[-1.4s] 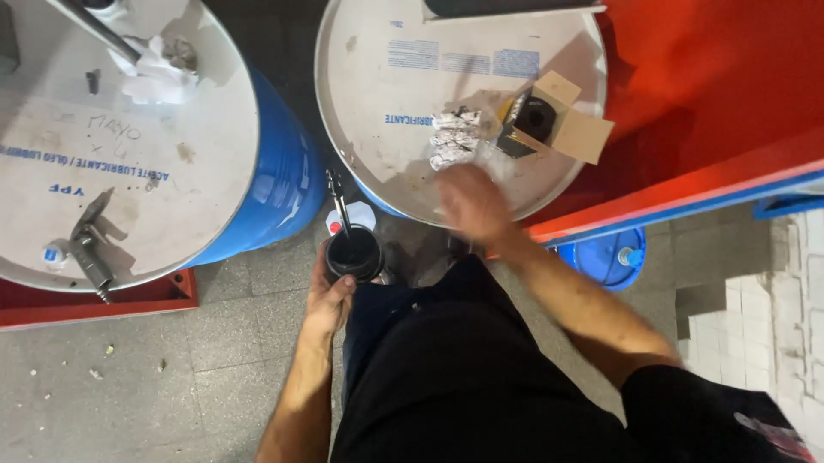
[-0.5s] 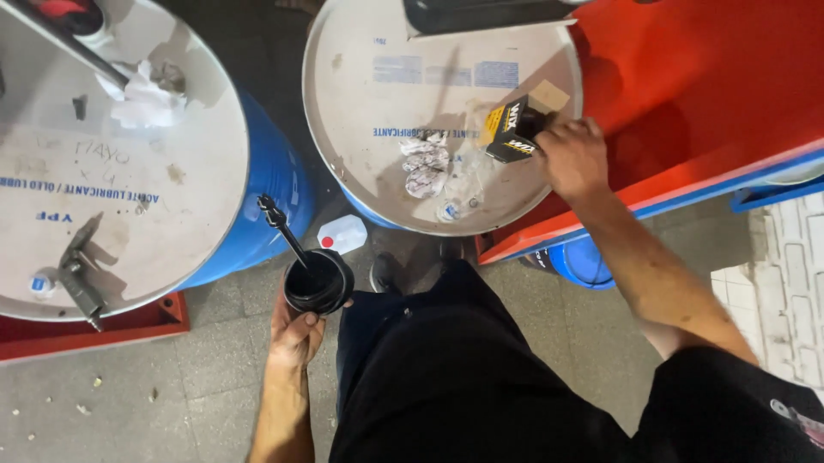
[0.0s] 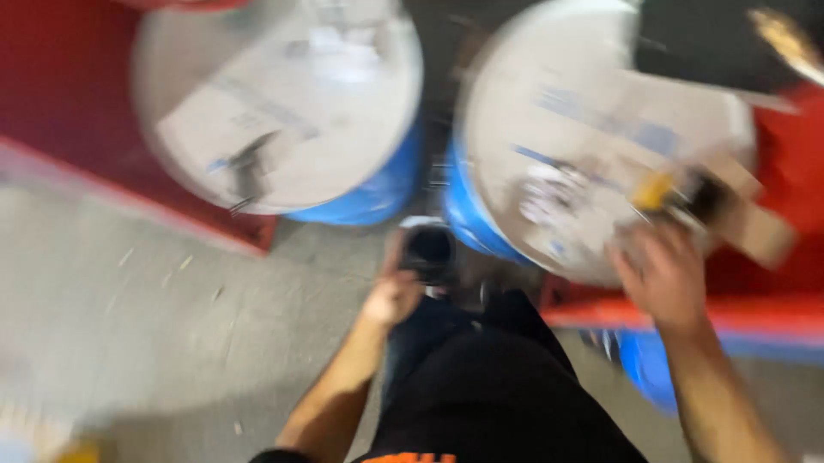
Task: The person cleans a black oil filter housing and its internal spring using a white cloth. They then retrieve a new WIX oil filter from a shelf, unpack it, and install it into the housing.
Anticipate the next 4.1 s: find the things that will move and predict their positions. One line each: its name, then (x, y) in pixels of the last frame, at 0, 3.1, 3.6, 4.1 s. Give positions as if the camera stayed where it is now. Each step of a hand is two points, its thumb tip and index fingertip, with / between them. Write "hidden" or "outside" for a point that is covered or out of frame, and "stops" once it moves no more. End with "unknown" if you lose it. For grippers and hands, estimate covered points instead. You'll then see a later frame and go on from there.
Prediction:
black oil filter housing cap with stem: (427, 253) hidden hidden outside
right hand: (616, 245)/(628, 235) outside outside outside

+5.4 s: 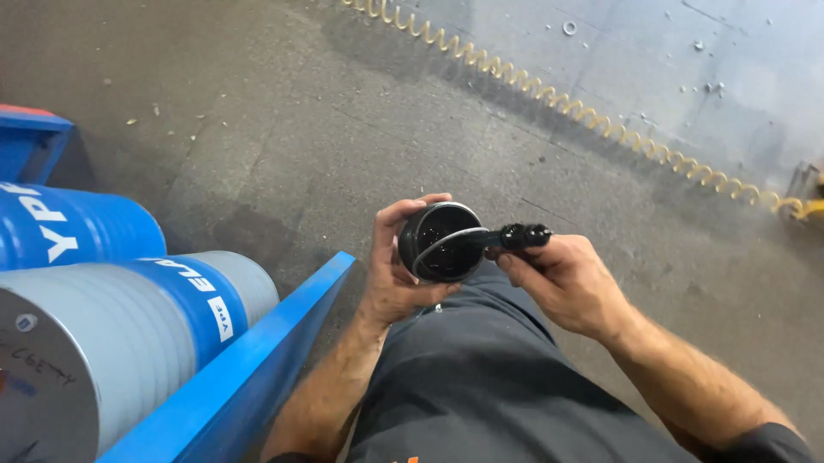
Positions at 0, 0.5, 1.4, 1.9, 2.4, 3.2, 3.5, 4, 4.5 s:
black oil filter housing cap with stem: (443, 242) (302, 25) outside outside outside outside outside outside outside
large rubber O-ring: (444, 240) (296, 25) outside outside outside hidden hidden hidden hidden
left hand: (463, 293)/(419, 209) (325, 77)/(291, 5) outside outside outside outside outside outside outside
right hand: (503, 260)/(502, 270) outside outside outside outside outside outside outside outside

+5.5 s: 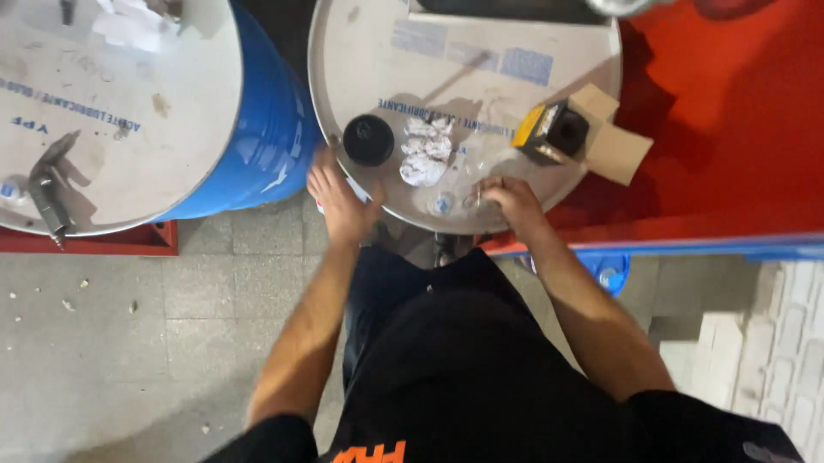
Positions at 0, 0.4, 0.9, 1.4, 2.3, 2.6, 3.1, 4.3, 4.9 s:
black oil filter housing cap with stem: (367, 140) (367, 140) (367, 140) (367, 140) (367, 140) (367, 140) (346, 142) (351, 137) (345, 153)
thin metal pick: hidden hidden (486, 209) (501, 197) (451, 188) (444, 178) hidden hidden hidden
clear plastic bag: (476, 177) (463, 187) (465, 203) (478, 186) (469, 211) stops
left hand: (387, 190)/(339, 158) (445, 224)/(435, 213) (454, 219)/(446, 208) (463, 197)/(456, 190) (413, 191)/(413, 189) (400, 195)/(392, 191) (360, 140)/(368, 116) (352, 136)/(381, 137) (349, 143)/(387, 140)
right hand: (482, 195)/(480, 195) (469, 218)/(467, 210) (475, 217)/(468, 207) (497, 203)/(497, 194) (431, 185)/(430, 182) (423, 176)/(423, 168) (370, 127)/(364, 118) (376, 144)/(372, 129) (378, 157)/(370, 134)

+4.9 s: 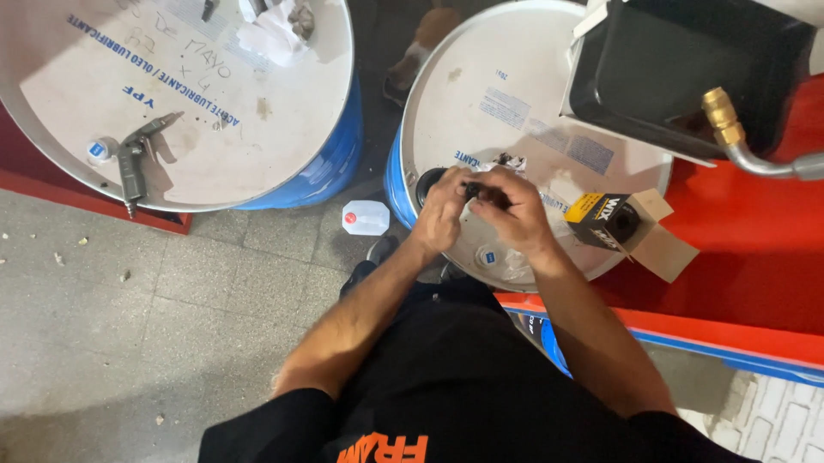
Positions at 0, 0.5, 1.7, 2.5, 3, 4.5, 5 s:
black oil filter housing cap with stem: (438, 186) (484, 223) (448, 232) (445, 243) (450, 235) (443, 229) (404, 263)
thin metal pick: hidden hidden (541, 214) (550, 233) (548, 245) hidden hidden
left hand: (458, 183)/(484, 187) (486, 202)/(497, 229) (486, 241)/(535, 245) (497, 273)/(518, 275) (491, 262)/(512, 289) (458, 224)/(471, 192) (395, 214)/(430, 207)
right hand: (468, 199)/(467, 177) (491, 218)/(498, 191) (487, 257)/(498, 215) (497, 273)/(513, 237) (503, 260)/(504, 239) (486, 218)/(502, 185) (455, 232)/(455, 226)

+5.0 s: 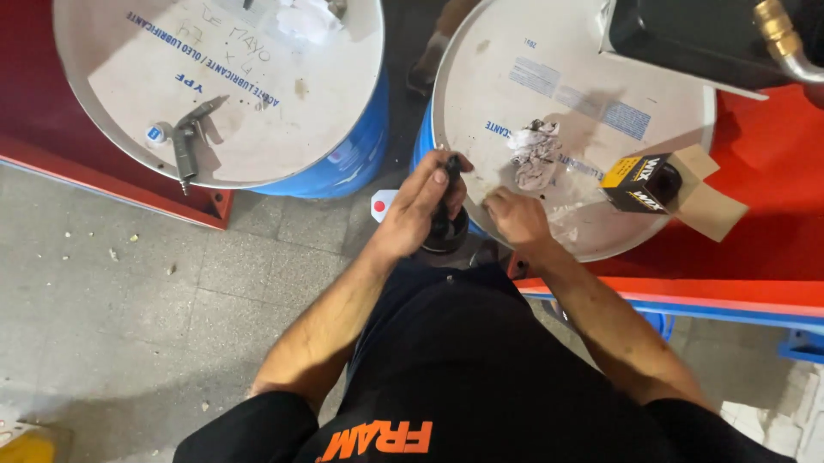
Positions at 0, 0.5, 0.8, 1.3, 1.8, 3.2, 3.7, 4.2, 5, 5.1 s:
black oil filter housing cap with stem: (445, 224) (462, 222) (491, 192) (428, 200) (406, 186) (394, 213) (404, 226) (452, 255) (494, 210) (507, 207)
thin metal pick: hidden hidden hidden (503, 199) (500, 197) (499, 235) (499, 232) (513, 226) (533, 216) (536, 215)
left hand: (438, 170)/(470, 165) (478, 193)/(496, 179) (493, 198)/(500, 201) (484, 195)/(502, 184) (486, 203)/(494, 179) (479, 237)/(487, 222) (479, 229)/(497, 214) (490, 214)/(512, 223) (523, 230)/(517, 204) (536, 226)/(534, 203)
right hand: (488, 209)/(489, 203) (494, 183)/(501, 169) (504, 189)/(516, 173) (517, 219)/(501, 203) (512, 201)/(503, 191) (517, 230)/(526, 234) (528, 239)/(529, 238) (538, 230)/(560, 229) (555, 224)/(562, 231) (562, 220)/(571, 227)

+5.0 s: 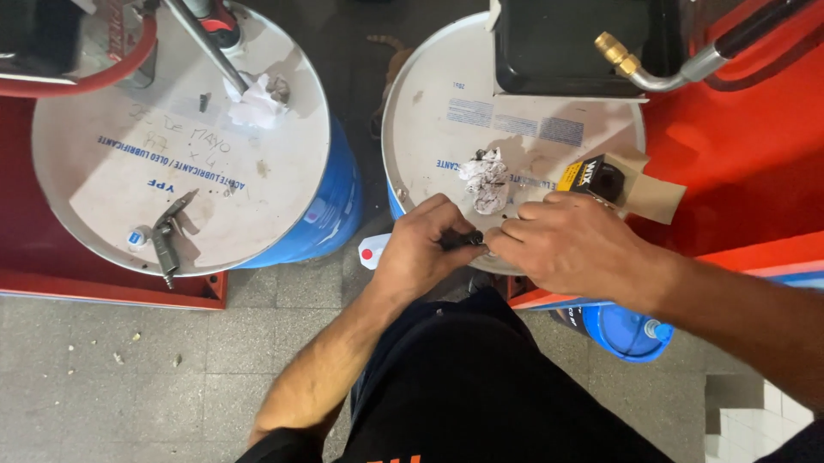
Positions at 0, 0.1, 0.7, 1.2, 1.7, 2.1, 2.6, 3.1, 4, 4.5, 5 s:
black oil filter housing cap with stem: (451, 240) (462, 235) (476, 220) (446, 237) (444, 261) (436, 273) (393, 273) (360, 292) (405, 273) (425, 276) (411, 287)
pleated oil filter cartridge: (608, 183) (608, 183) (608, 183) (608, 183) (608, 183) (608, 183) (608, 183) (608, 183) (625, 167) (652, 207) (567, 219)
thin metal pick: (488, 239) (491, 237) (547, 219) hidden hidden hidden hidden (503, 231) (503, 231) (503, 231) hidden
left hand: (482, 253)/(470, 231) (492, 247)/(485, 226) (497, 230)/(496, 202) (411, 232)/(441, 209) (431, 303)/(422, 234) (406, 292)/(426, 236) (376, 317)/(380, 235) (361, 327)/(346, 268) (410, 310)/(392, 255) (427, 320)/(408, 252) (414, 332)/(395, 258)
right hand: (504, 243)/(515, 247) (510, 238)/(522, 241) (527, 228)/(539, 216) (542, 206)/(540, 197) (529, 242)/(528, 223) (526, 265)/(530, 238) (531, 226)/(532, 207) (553, 183)/(560, 175) (626, 178)/(647, 173) (706, 200)/(681, 194) (623, 216)/(611, 165)

